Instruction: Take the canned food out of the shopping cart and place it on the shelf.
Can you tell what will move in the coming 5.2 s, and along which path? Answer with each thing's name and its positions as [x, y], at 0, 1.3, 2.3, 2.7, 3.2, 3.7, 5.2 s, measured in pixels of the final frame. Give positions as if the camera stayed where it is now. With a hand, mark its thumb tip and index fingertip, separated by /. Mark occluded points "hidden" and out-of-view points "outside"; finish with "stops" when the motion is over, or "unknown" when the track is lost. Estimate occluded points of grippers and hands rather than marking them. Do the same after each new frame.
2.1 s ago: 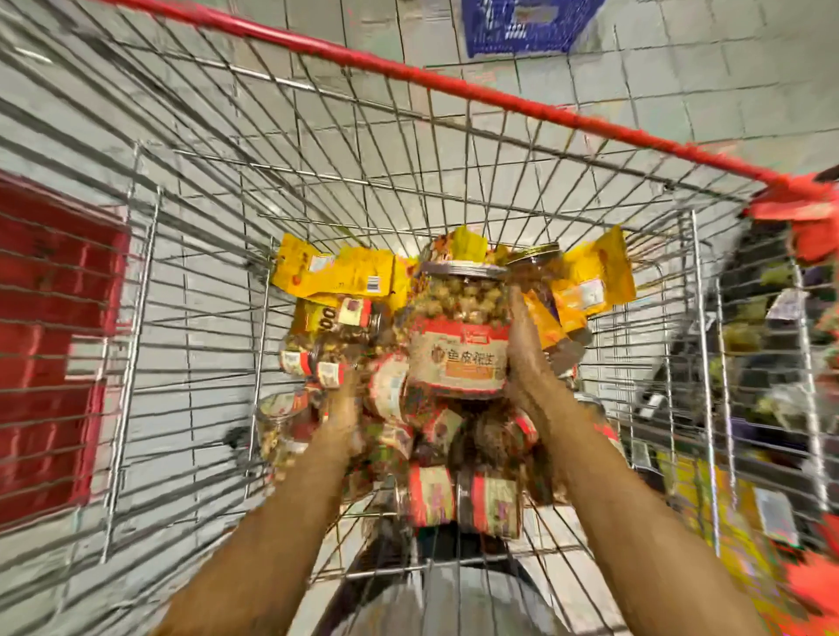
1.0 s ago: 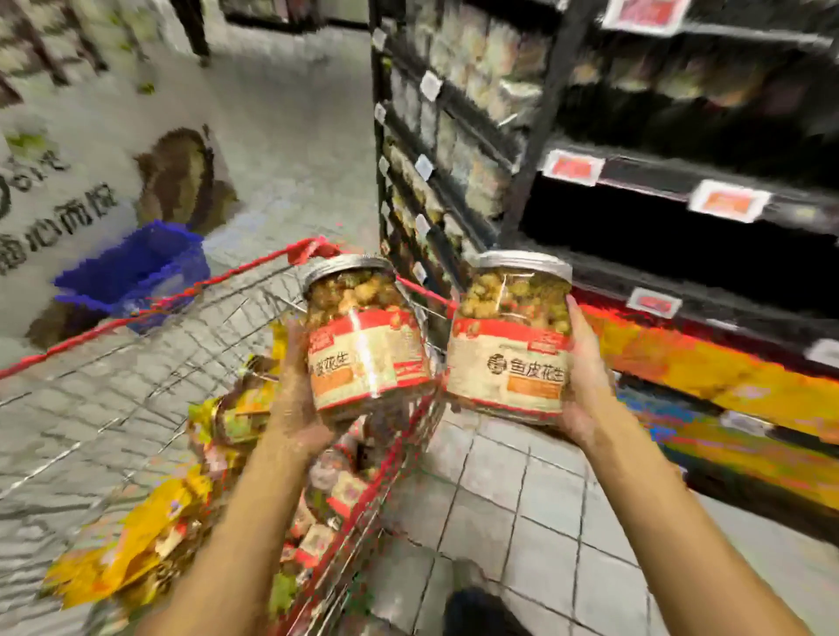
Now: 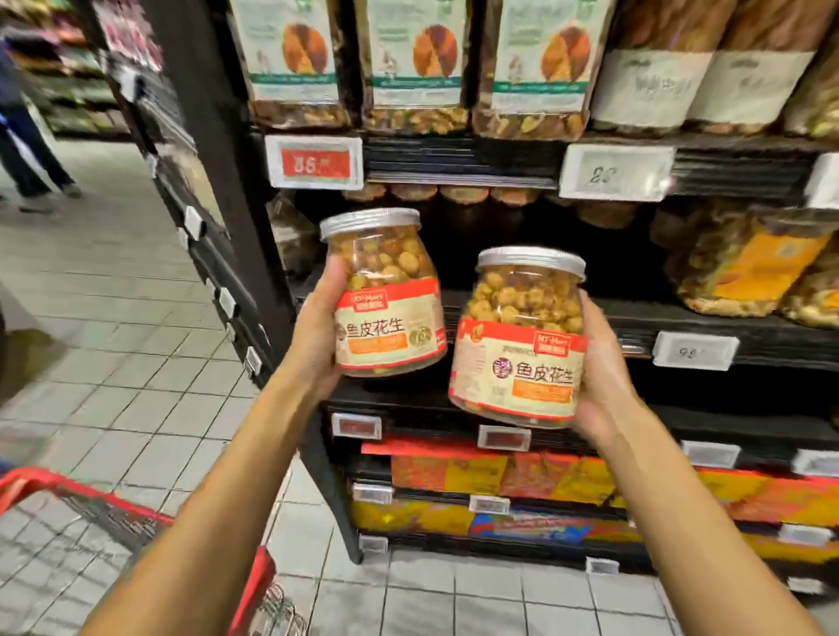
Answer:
silver-lidded jar of coated peanuts: [520, 337] [470, 250] [465, 245] [464, 250] [421, 250] hidden hidden
silver-lidded jar of coated peanuts: [383, 292] [379, 252] [344, 247] [344, 245] [344, 245] hidden hidden
left hand: [352, 260]/[394, 271] [451, 281]/[445, 261] [297, 266]/[307, 255] [422, 245]/[440, 240] [342, 283]/[363, 272] outside outside
right hand: [570, 294]/[515, 302] [514, 216]/[489, 231] [420, 250]/[392, 254] [510, 239]/[487, 254] [486, 249]/[463, 252] outside outside

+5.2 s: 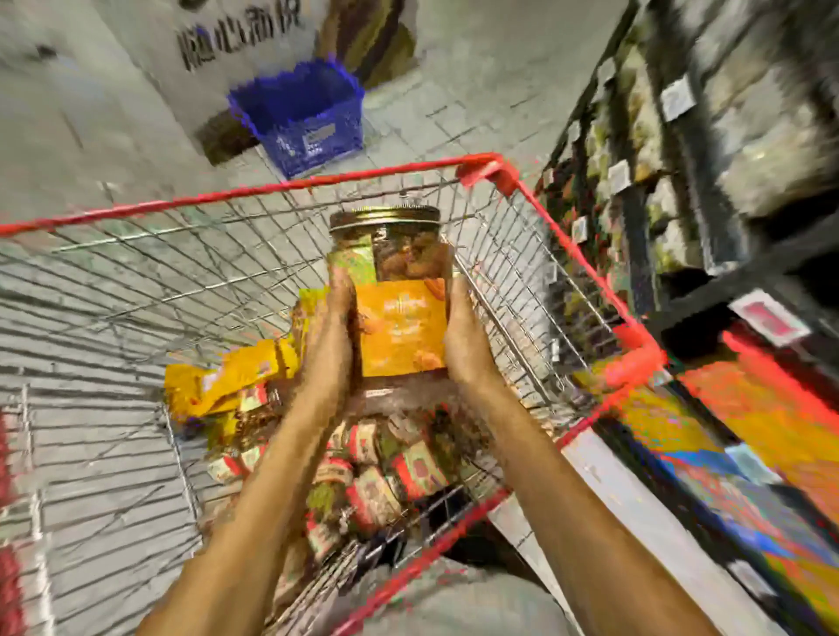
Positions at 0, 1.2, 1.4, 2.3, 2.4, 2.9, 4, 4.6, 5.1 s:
gold-lidded nut jar with orange label: [393, 308] outside outside outside outside outside stops
gold-lidded nut jar with orange label: [391, 304] [391, 304] [391, 304] [391, 304] [391, 304] [391, 304] [391, 304] [387, 306] [374, 317]
left hand: [343, 264]/[376, 279] outside outside outside outside outside [399, 489]/[423, 497] unknown
right hand: [451, 278]/[430, 290] outside outside outside outside outside [516, 381]/[499, 400] [407, 279]/[397, 286] [394, 289]/[401, 298]

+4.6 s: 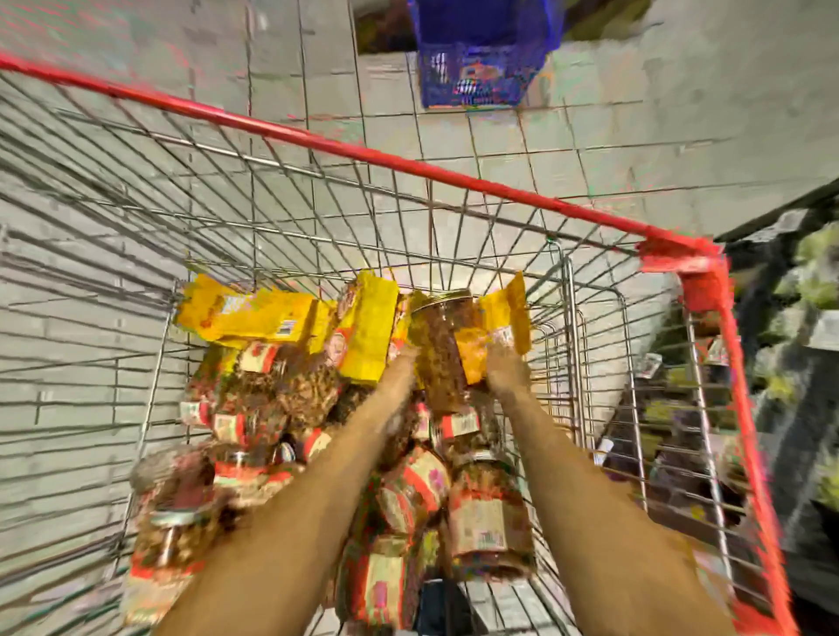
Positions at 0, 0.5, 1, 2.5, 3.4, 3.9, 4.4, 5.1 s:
gold-lidded nut jar with orange label: [450, 345] [427, 344] outside hidden hidden hidden hidden hidden
right hand: [493, 341]/[476, 337] [469, 335]/[472, 343] outside outside outside outside outside [244, 528]/[227, 538]

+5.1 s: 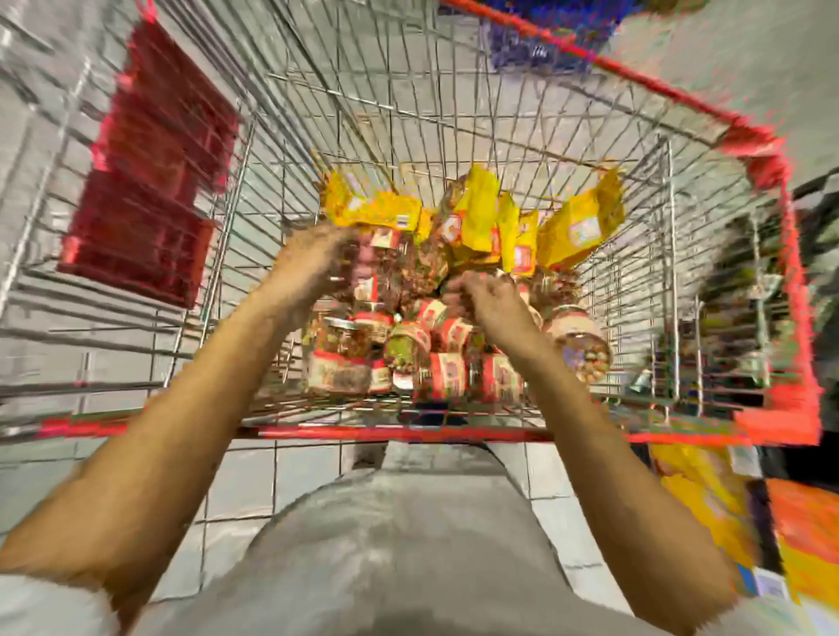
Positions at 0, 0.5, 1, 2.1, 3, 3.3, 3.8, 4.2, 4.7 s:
silver-lidded jar of coated peanuts: [340, 357] [359, 339] [370, 328] [413, 294] [472, 282] [474, 285] [529, 256] [784, 453] outside
short cashew can with red and cream label: hidden hidden hidden hidden hidden [407, 287] [425, 237] [766, 332] outside

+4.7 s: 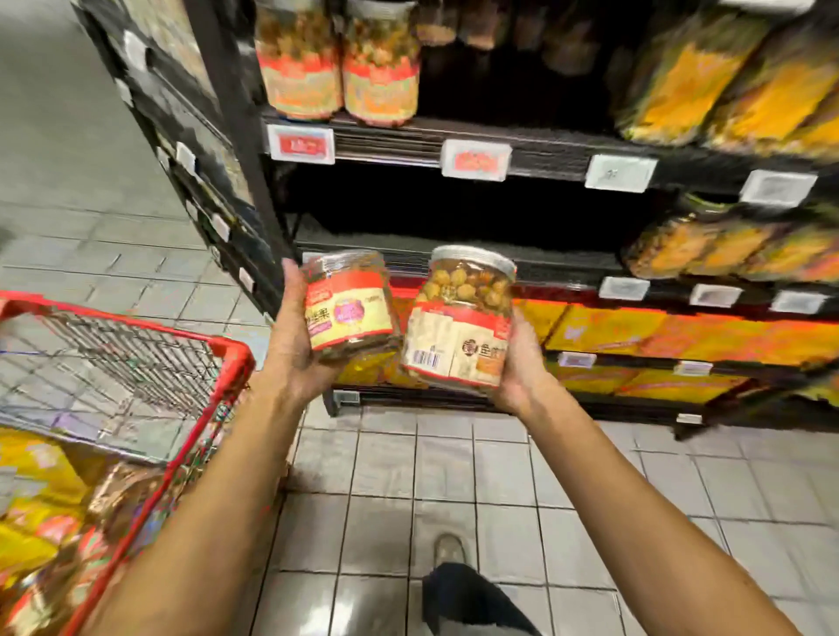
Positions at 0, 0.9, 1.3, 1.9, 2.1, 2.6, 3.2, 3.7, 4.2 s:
silver-lidded jar of coated peanuts: [459, 320] [422, 260] [419, 261] [413, 256] [419, 250] [428, 188] [482, 73] [460, 71] [460, 71]
short cashew can with red and cream label: [350, 306] [349, 226] [342, 221] [333, 221] stops
left hand: [293, 256]/[364, 269] [308, 188]/[333, 198] [302, 192]/[323, 200] [308, 195]/[308, 198] [337, 224]/[343, 231] [438, 171]/[415, 147] [421, 36]/[435, 45] [415, 90]/[429, 96] [362, 117]/[392, 115]
right hand: [499, 301]/[450, 306] [453, 256]/[424, 262] [451, 256]/[423, 260] [443, 249]/[417, 257] [454, 242]/[425, 244] [486, 172]/[429, 183] [535, 40]/[494, 55] [520, 61]/[484, 76] [511, 87]/[479, 96]

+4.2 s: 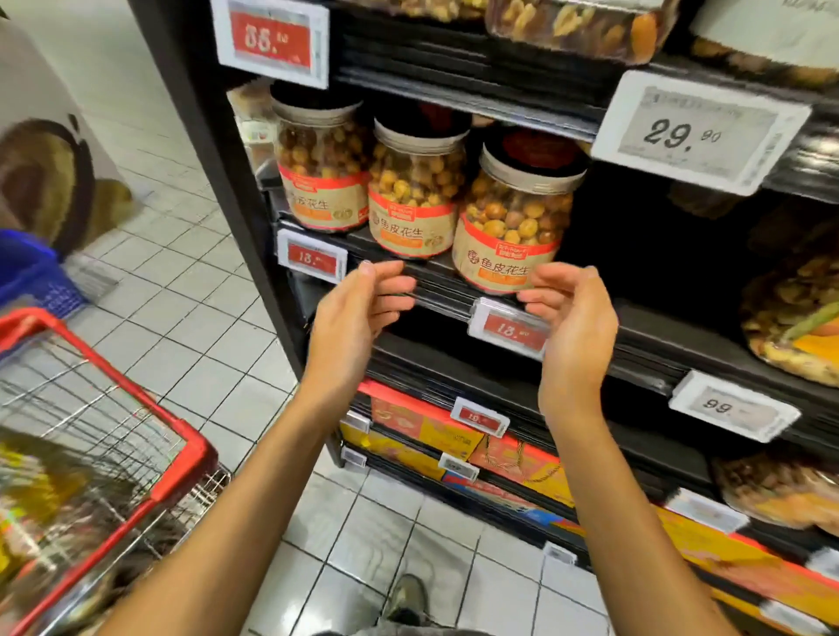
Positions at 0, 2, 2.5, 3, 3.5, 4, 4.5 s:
short cashew can with red and cream label: hidden outside outside outside [325, 546] [331, 378] [341, 317]
short cashew can with red and cream label: hidden outside outside outside [498, 622] [438, 413] [427, 348]
left hand: [364, 264]/[407, 266] outside outside outside [214, 546]/[362, 522] [262, 345]/[338, 353] [299, 299]/[337, 289]
right hand: [582, 267]/[532, 265] outside/[1, 597] outside outside [609, 619]/[507, 559] [496, 390]/[438, 385] [466, 340]/[430, 338]

